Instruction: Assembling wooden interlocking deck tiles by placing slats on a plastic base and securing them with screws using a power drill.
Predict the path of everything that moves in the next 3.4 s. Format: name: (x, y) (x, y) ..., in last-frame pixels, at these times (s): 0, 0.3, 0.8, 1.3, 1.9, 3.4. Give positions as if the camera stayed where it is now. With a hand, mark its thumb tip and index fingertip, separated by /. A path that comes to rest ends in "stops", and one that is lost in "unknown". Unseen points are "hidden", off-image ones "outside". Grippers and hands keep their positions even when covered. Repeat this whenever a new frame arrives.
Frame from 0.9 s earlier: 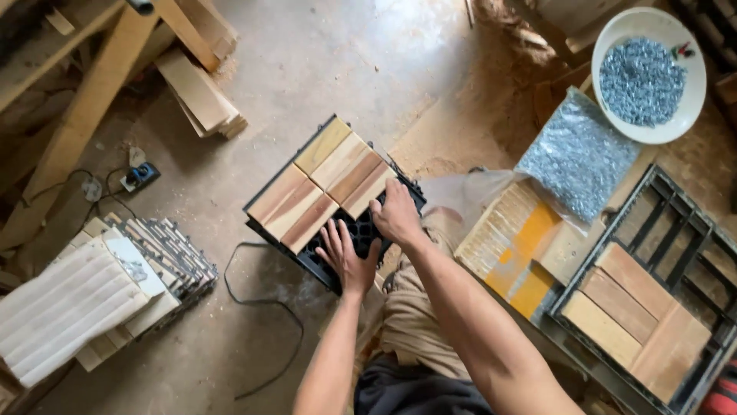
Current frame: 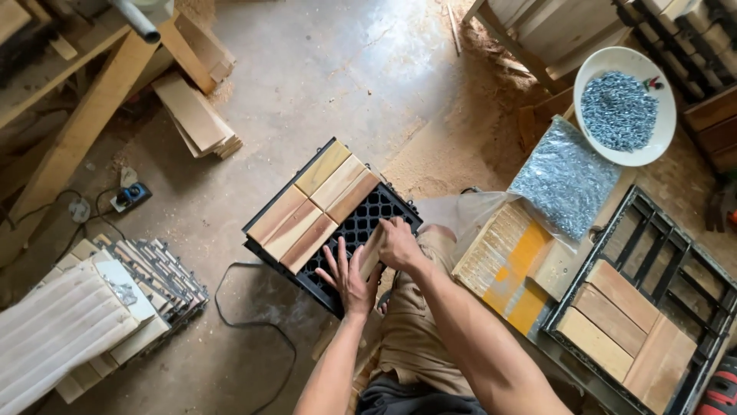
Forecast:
light brown wooden slat: (372, 249) (367, 260) (538, 320) (716, 392) (694, 385) (696, 397)
left hand: (383, 262)/(361, 246) (372, 269)/(360, 253) (532, 305)/(555, 293) (687, 378)/(729, 355) (686, 368)/(699, 349) outside/(706, 396)
right hand: (385, 249)/(381, 222) (372, 239)/(384, 237) (543, 356)/(574, 317) outside (685, 409)/(705, 399) outside

